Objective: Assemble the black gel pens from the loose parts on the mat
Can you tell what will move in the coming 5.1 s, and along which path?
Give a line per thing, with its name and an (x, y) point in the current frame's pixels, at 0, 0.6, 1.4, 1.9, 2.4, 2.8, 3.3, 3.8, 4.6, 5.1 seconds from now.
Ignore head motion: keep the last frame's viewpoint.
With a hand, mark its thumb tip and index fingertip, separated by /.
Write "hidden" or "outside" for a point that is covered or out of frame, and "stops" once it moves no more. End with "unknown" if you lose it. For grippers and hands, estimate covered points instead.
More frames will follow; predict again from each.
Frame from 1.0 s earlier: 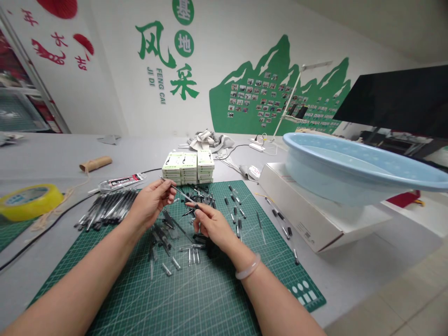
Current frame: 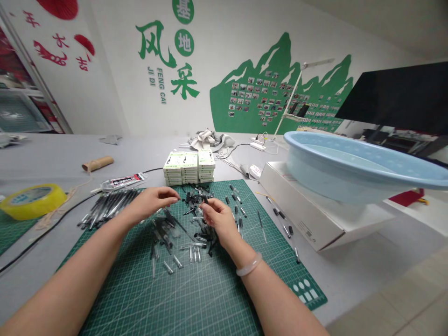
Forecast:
clear pen barrel with black grip: (209, 206) (209, 205) (223, 199) (228, 198) (223, 200) (218, 203) (201, 211) (197, 215) stops
small pen tip cone: hidden hidden hidden hidden hidden (197, 184) (191, 199) (191, 204) hidden hidden
left hand: (178, 199)/(179, 199) (155, 202)/(158, 203) (192, 219)/(199, 208) (191, 193)/(194, 193) (195, 189)/(197, 190) (196, 187)/(198, 186) (190, 194)/(190, 191) (189, 203)/(190, 200) (188, 204)/(190, 202) (190, 207)/(193, 204)
right hand: (203, 205)/(203, 209) (207, 202)/(202, 205) (221, 194)/(216, 199) (227, 192)/(222, 197) (221, 195)/(216, 199) (214, 198)/(211, 204) (199, 210)/(197, 214) (195, 213)/(196, 218) (194, 213)/(191, 222) (195, 212)/(190, 223)

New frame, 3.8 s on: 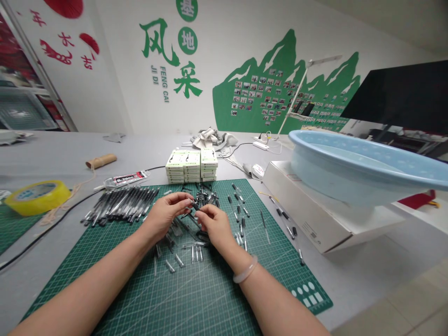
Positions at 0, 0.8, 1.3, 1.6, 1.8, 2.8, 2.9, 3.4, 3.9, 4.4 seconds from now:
clear pen barrel with black grip: (199, 214) (197, 217) (196, 216) (173, 191) (163, 191) (119, 190) hidden hidden hidden hidden
left hand: (191, 202)/(192, 199) (190, 203)/(192, 201) (192, 205)/(195, 203) (173, 186)/(177, 187) unknown
right hand: (197, 212)/(198, 217) (196, 212)/(193, 221) (197, 211)/(192, 222) (199, 209)/(192, 216) (204, 206)/(200, 211) (230, 199)/(228, 198) (232, 200)/(229, 199) (214, 211)/(212, 206) (224, 211)/(220, 210) (228, 215)/(224, 210)

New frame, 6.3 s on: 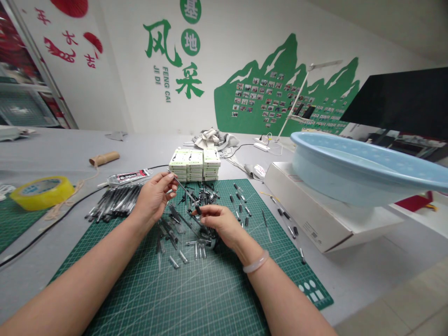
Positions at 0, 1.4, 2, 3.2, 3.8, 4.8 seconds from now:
clear pen barrel with black grip: (202, 213) (228, 196) (229, 196) (204, 206) (206, 207) (206, 212)
left hand: (177, 176)/(177, 178) (186, 209)/(187, 210) (188, 200)/(193, 202) (194, 196)/(194, 191) (196, 197)/(196, 194) (196, 198)/(197, 197)
right hand: (201, 222)/(195, 212) (228, 193)/(222, 191) (229, 193)/(224, 193) (204, 208)/(200, 202) (205, 210)/(201, 203) (203, 208)/(198, 216)

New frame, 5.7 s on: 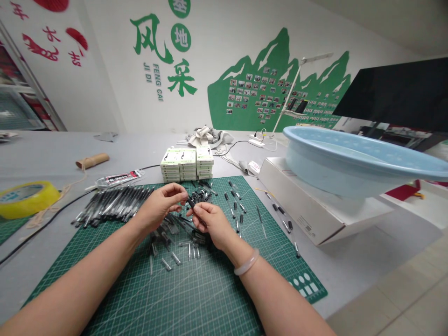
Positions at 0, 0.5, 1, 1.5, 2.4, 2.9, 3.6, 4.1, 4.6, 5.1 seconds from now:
clear pen barrel with black grip: (197, 211) (197, 211) (197, 210) (118, 181) (109, 190) hidden hidden hidden hidden hidden
clear pen barrel with black grip: hidden hidden hidden hidden hidden hidden (223, 202) (230, 203) (237, 202) (233, 202)
left hand: (188, 195)/(186, 195) (188, 196)/(188, 195) (191, 198)/(194, 197) (133, 178)/(129, 183) (116, 188)/(110, 189) (190, 214)/(196, 208) (185, 223)/(191, 224) (180, 211)/(184, 213) (194, 201)/(204, 195) (181, 199)/(191, 201)
right hand: (195, 206)/(189, 215) (194, 206)/(189, 215) (196, 205)/(191, 214) (195, 206)/(194, 206) (224, 199)/(218, 196) (241, 196)/(238, 194) (224, 207)/(225, 205) (230, 195)/(232, 200) (236, 194)/(237, 197) (233, 195)/(234, 196)

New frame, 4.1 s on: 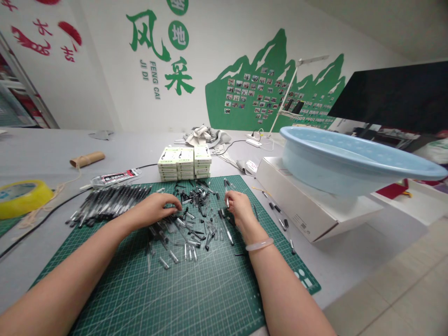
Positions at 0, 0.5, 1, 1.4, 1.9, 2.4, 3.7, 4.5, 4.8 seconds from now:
clear pen barrel with black grip: (227, 202) (235, 200) (231, 200) (234, 198) (234, 200) (232, 200) (202, 201) (199, 203) (197, 207)
thin gel ink refill: hidden hidden hidden hidden hidden (171, 213) (182, 181) (175, 182) hidden
left hand: (178, 209)/(182, 212) (192, 200)/(202, 194) (179, 198)/(189, 200) (152, 190)/(153, 192) (163, 207)/(167, 209) (163, 211)/(168, 212) (179, 178)/(180, 179) (168, 170)/(169, 172) (184, 190)/(188, 184)
right hand: (228, 194)/(230, 199) (234, 193)/(235, 196) (230, 193)/(232, 195) (234, 191)/(235, 192) (232, 192)/(235, 193) (231, 193)/(233, 194) (200, 201)/(198, 202) (198, 204)/(190, 202) (196, 204)/(187, 206)

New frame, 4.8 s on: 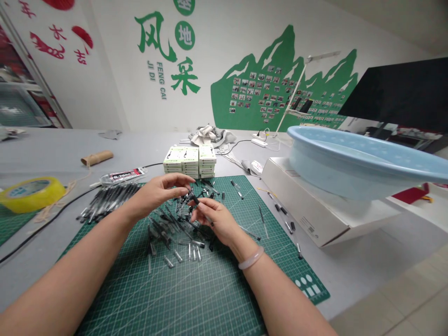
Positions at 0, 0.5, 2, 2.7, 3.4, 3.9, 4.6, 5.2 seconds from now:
clear pen barrel with black grip: (201, 207) (216, 196) (210, 199) (200, 207) (193, 214) (192, 215) (173, 187) (116, 190)
small pen tip cone: hidden (151, 197) (192, 187) (190, 199) (185, 204) hidden hidden hidden
left hand: (188, 190)/(192, 183) (148, 200)/(152, 200) (191, 188)/(190, 184) (189, 200)/(190, 196) (182, 204)/(182, 196) (182, 207)/(181, 198) (175, 184)/(179, 186) (124, 190)/(117, 190)
right hand: (200, 204)/(191, 205) (215, 194)/(211, 195) (208, 199)/(204, 198) (198, 209)/(199, 203) (189, 215)/(190, 214) (188, 218)/(192, 219) (197, 203)/(192, 211) (220, 195)/(216, 194)

